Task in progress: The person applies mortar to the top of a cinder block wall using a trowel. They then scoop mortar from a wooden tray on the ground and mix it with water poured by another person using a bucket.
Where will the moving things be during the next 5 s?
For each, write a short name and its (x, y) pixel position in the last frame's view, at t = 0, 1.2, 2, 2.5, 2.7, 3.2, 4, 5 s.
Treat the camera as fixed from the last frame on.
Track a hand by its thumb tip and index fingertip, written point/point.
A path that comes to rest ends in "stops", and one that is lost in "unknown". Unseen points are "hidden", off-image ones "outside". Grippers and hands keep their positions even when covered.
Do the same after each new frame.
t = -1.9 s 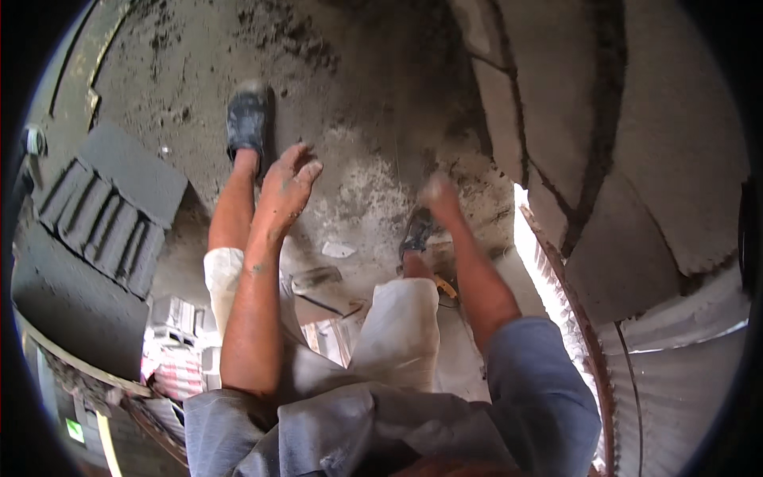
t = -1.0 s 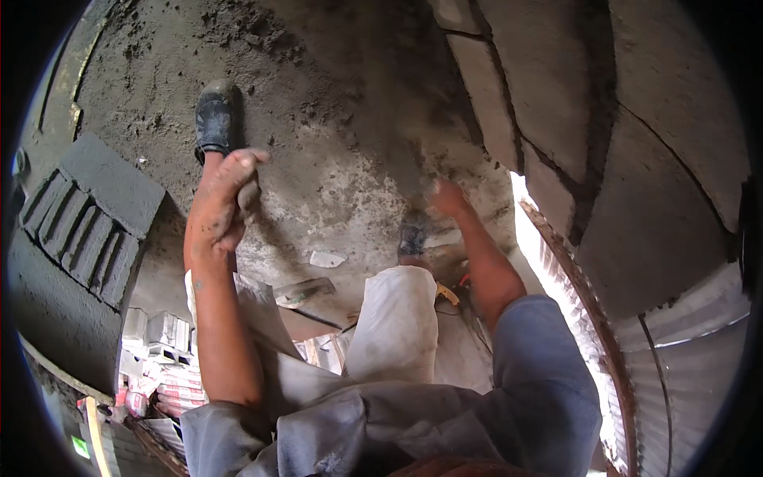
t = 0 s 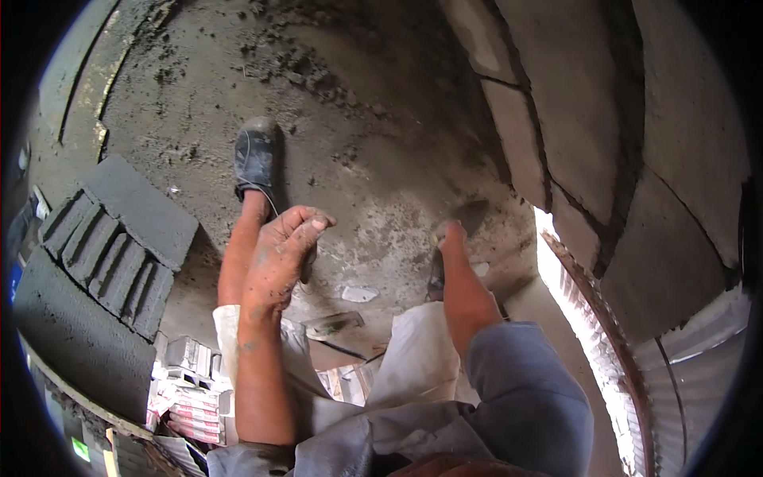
metal masonry trowel: (466, 219) (264, 43) (198, 62) outside outside (272, 111) (326, 5) hidden
thin white string: (265, 197) (140, 119) (147, 90) (144, 89) (158, 71) (147, 90) (165, 95) hidden
left hand: (304, 227)/(310, 230) (152, 185)/(165, 173) (153, 160)/(167, 148) (160, 157)/(175, 150) (162, 158)/(177, 148) (167, 166)/(184, 161) (189, 178)/(206, 174) (216, 181)/(231, 170)
right hand: (423, 215)/(421, 218) (280, 55)/(293, 57) (218, 58)/(237, 58) (231, 5)/(237, 14) outside/(270, 5) (294, 117)/(311, 112) (318, 12)/(338, 11) unknown

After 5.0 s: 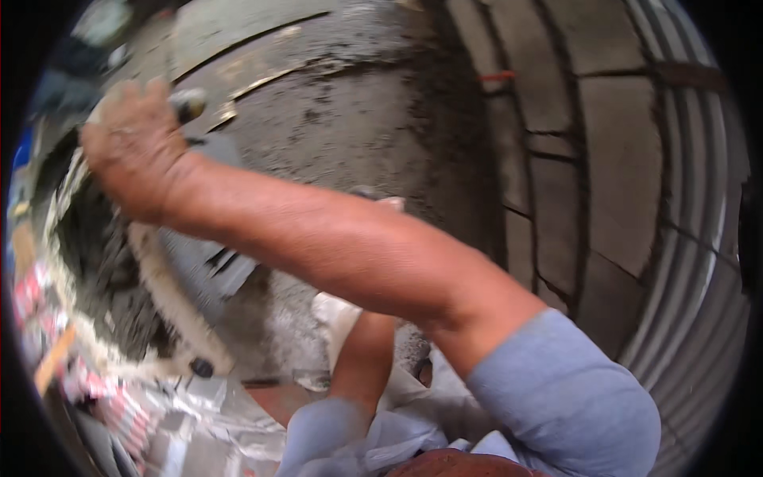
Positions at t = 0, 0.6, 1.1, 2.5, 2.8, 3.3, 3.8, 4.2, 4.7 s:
metal masonry trowel: (107, 137) (401, 221) (409, 148) (468, 118) (454, 91) (231, 69) (420, 90) (433, 137) (448, 172)
thin white string: hidden (385, 163) (384, 141) hidden hidden hidden hidden hidden hidden
left hand: (394, 207)/(399, 207) (376, 195)/(379, 196) (384, 192)/(391, 193) (397, 187)/(397, 189) (393, 236)/(349, 221) (384, 293)/(372, 267) (450, 234)/(446, 219) (441, 252)/(441, 238) (453, 261)/(454, 251)
right hand: (123, 140)/(118, 131) (418, 230)/(426, 231) (412, 155)/(412, 160) (472, 129)/(481, 129) (465, 123)/(466, 116) (294, 115)/(305, 109) (427, 103)/(426, 112) (429, 146)/(426, 153) (453, 185)/(458, 188)

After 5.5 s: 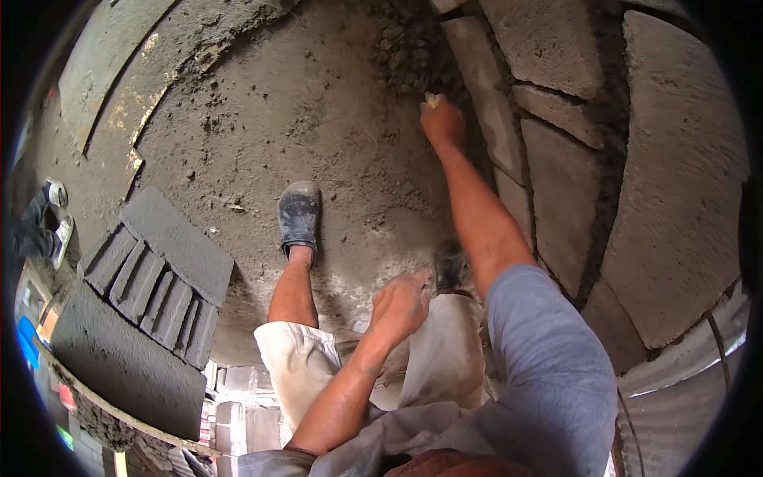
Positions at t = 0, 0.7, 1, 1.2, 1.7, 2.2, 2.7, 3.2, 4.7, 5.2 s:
metal masonry trowel: (423, 81) (93, 397) (128, 451) (220, 467) (369, 171) (418, 127) (417, 83) (314, 108) (122, 416) (111, 419)
left hand: (422, 288)/(427, 270) (372, 403)/(372, 379) (305, 446)/(298, 424) (318, 396)/(324, 382) (377, 297)/(380, 280) (387, 295)/(392, 280) (381, 286)/(386, 270) (332, 437)/(333, 414) (242, 442)/(241, 438) (206, 439)/(208, 436)
right hand: (423, 102)/(435, 100) (169, 454)/(135, 426) (168, 475)/(170, 459) outside/(290, 473) (387, 211)/(394, 201) (425, 151)/(435, 153) (431, 101)/(445, 104) (386, 178)/(402, 139) (135, 431)/(146, 439) (139, 437)/(139, 427)

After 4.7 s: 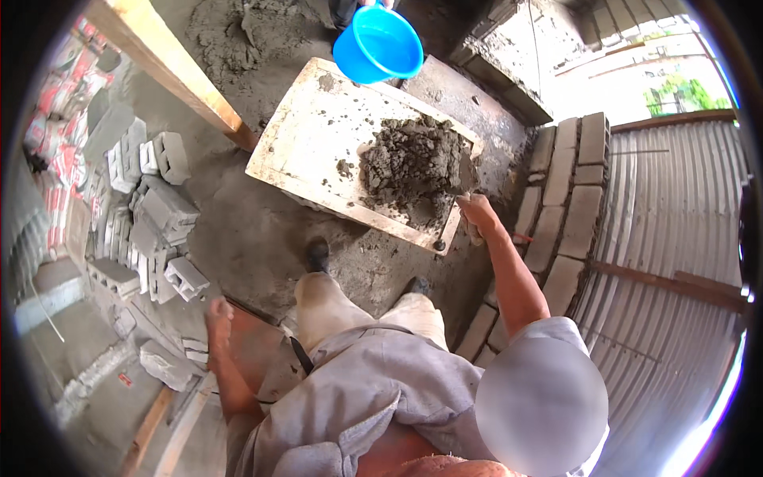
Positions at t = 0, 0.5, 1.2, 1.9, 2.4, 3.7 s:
metal masonry trowel: (451, 185) (415, 155) (438, 222) (409, 177) (414, 173) (406, 166)
left hand: (227, 295)/(228, 292) (200, 244)/(197, 247) unknown
right hand: (462, 199)/(467, 208) (422, 187)/(421, 187) (431, 242)/(429, 253) (406, 201)/(406, 204) (412, 199)/(419, 203) (418, 202)/(420, 185)

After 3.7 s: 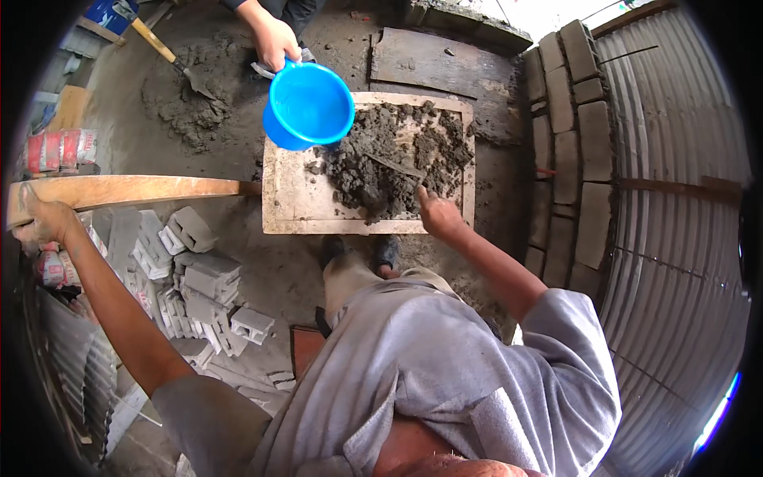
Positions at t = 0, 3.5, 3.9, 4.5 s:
metal masonry trowel: (399, 171) (385, 189) (430, 186) (382, 197)
right hand: (424, 200)/(420, 182) (413, 210)/(419, 209) (455, 208)/(462, 209) (416, 222)/(422, 221)

